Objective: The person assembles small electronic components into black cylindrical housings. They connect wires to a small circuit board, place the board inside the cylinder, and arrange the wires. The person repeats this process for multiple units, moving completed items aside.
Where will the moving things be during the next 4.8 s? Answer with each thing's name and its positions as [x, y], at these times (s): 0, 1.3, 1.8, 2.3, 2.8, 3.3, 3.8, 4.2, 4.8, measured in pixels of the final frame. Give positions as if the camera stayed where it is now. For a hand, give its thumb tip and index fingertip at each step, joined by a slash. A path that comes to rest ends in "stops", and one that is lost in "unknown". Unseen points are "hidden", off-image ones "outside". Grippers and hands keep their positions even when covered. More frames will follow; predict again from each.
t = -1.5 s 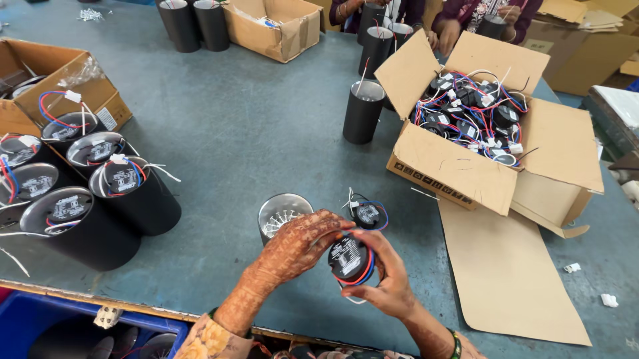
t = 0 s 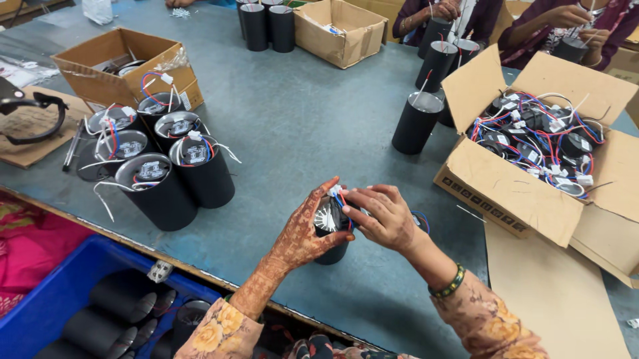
round black driver module with wires: [344, 207] [333, 215] [334, 221] [339, 216] [342, 215] [346, 217] [346, 217] [336, 218] [336, 220]
left hand: [353, 240]/[336, 178] [322, 228]/[339, 196] [322, 230]/[333, 204] [333, 226]/[342, 208] [336, 225]/[340, 203] [341, 219]/[349, 205] [340, 219]/[345, 204] [333, 226]/[340, 195] [327, 225]/[332, 197]
right hand: [355, 214]/[346, 206] [369, 238]/[358, 201] [353, 243]/[343, 207] [349, 239]/[346, 204] [346, 240]/[346, 205] [344, 243]/[345, 204] [335, 240]/[346, 197] [327, 263]/[344, 207] [324, 258]/[333, 218]

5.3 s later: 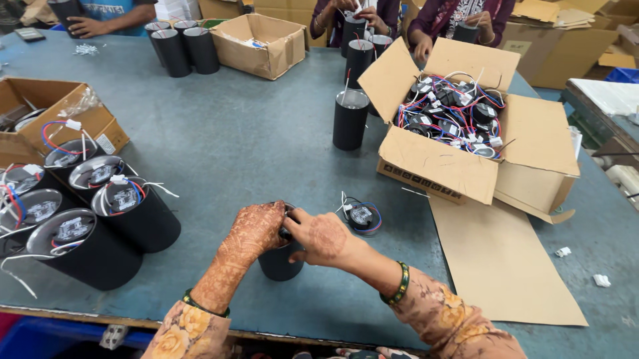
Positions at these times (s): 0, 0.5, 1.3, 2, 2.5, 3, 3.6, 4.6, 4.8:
left hand: [285, 240]/[282, 214] [284, 243]/[281, 217] [287, 242]/[283, 211] [283, 242]/[282, 217] [282, 246]/[278, 221] [281, 245]/[278, 216] [276, 228]/[269, 206] [256, 278]/[248, 259] [248, 272]/[247, 261]
right hand: [294, 263]/[285, 221] [291, 260]/[283, 223] [291, 257]/[285, 227] [291, 260]/[286, 227] [292, 259]/[287, 232] [297, 273]/[283, 227] [334, 258]/[331, 230] [358, 308]/[357, 310] [357, 309]/[358, 311]

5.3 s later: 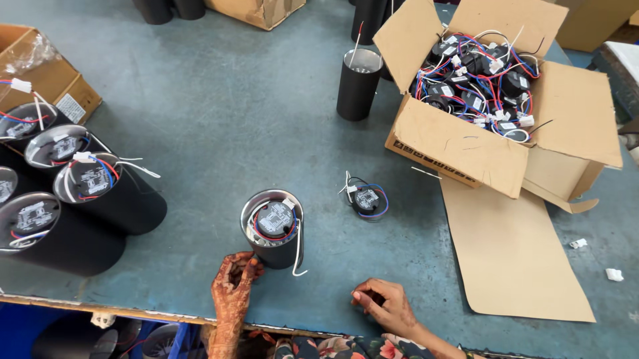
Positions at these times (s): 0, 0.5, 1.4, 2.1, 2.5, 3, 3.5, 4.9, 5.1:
left hand: [255, 258]/[252, 252] [257, 259]/[253, 251] [258, 264]/[255, 258] [258, 254]/[257, 256] [258, 259]/[257, 259] [297, 262]/[251, 231] [307, 253]/[255, 219] [292, 257]/[239, 231] [293, 257]/[239, 231]
right hand: [357, 295]/[357, 296] [358, 292]/[358, 294] [421, 327]/[423, 316] [425, 328]/[420, 314] [427, 326]/[423, 315] [416, 295]/[421, 282] [415, 294]/[433, 274] [549, 292]/[476, 230] [587, 351]/[457, 354]

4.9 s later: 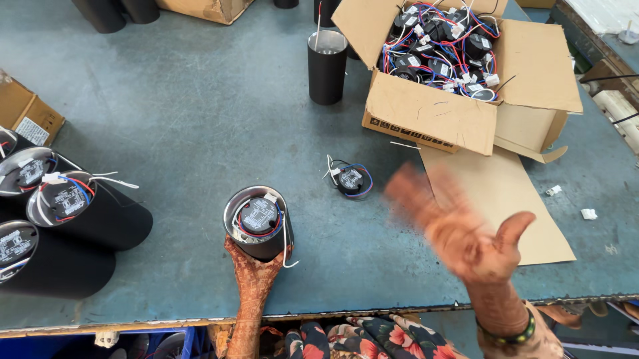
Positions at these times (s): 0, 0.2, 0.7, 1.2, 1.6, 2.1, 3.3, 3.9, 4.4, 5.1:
black cylindrical housing: [259, 225] [260, 225] [258, 226] [260, 225] [260, 219] [73, 286] [37, 253] stops
round black driver module with wires: [259, 214] [260, 213] [258, 215] [260, 214] [260, 209] [63, 272] [0, 223] stops
black cylindrical housing: hidden hidden [272, 74] [272, 74] [272, 74] [272, 74] [272, 74] [283, 68] [278, 97] [286, 237]
left hand: [289, 245]/[232, 228] [290, 245]/[232, 228] [291, 247]/[232, 230] [291, 246]/[234, 226] [291, 234]/[233, 209] [150, 257]/[44, 291] [180, 252]/[160, 246] [303, 102]/[291, 55] [287, 93]/[281, 79] [282, 261]/[285, 244]
right hand: [529, 229]/[457, 185] [566, 273]/[450, 296] outside/[583, 203] [350, 254]/[361, 218] [355, 245]/[357, 218] [357, 239]/[359, 214] [350, 252]/[353, 226] [343, 251]/[350, 228] [340, 250]/[349, 230] [345, 249]/[350, 227]

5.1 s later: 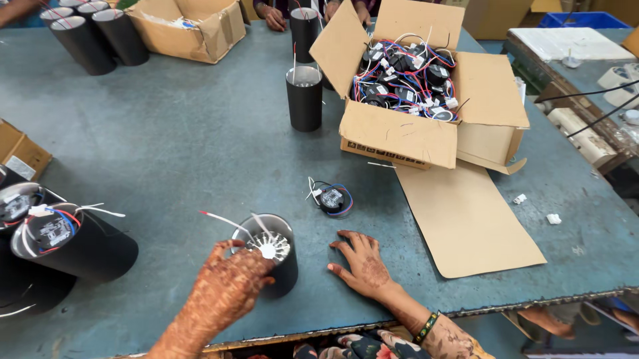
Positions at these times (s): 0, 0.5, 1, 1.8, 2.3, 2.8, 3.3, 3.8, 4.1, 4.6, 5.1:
round black driver module with wires: [332, 198] [332, 198] [334, 198] [334, 262] [334, 262] [333, 265] [332, 265] [332, 264] [330, 265] [334, 264] [335, 263]
left hand: [267, 281]/[269, 263] [291, 272]/[281, 265] [292, 271]/[282, 266] [270, 231]/[256, 219] [299, 240]/[293, 229] [311, 250]/[308, 241] [309, 254]/[306, 247] [309, 255]/[305, 248] [310, 256]/[305, 250] [295, 255]/[290, 242] [215, 241]/[218, 229]
right hand: [331, 267]/[334, 245] [338, 191]/[353, 174] [360, 165]/[348, 163] [359, 228]/[343, 235] [354, 236]/[342, 236] [333, 267]/[328, 249] [323, 255]/[328, 237] [323, 253]/[330, 244] [323, 252]/[337, 250] [326, 248]/[326, 224] [355, 239]/[343, 236]

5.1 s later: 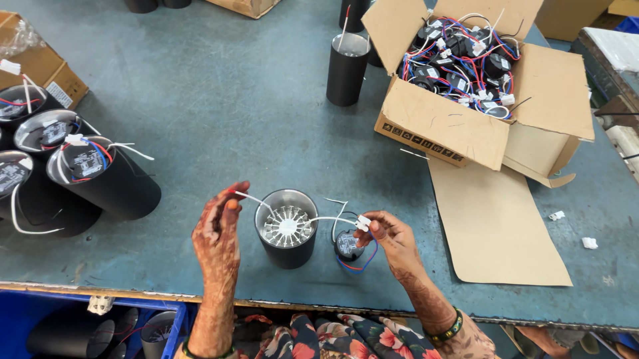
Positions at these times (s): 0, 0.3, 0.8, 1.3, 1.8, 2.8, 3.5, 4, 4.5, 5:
left hand: [236, 201]/[240, 190] [302, 197]/[304, 189] [321, 204]/[317, 201] [323, 207]/[319, 201] [323, 209]/[319, 203] [325, 224]/[321, 213] stops
right hand: [374, 226]/[361, 220] [371, 230]/[361, 224] [360, 230]/[350, 218] [374, 235]/[361, 231] [360, 229]/[351, 226] [339, 224]/[342, 215] [336, 221]/[337, 212] [330, 217]/[333, 212] [340, 233]/[340, 222] [337, 226]/[330, 226]

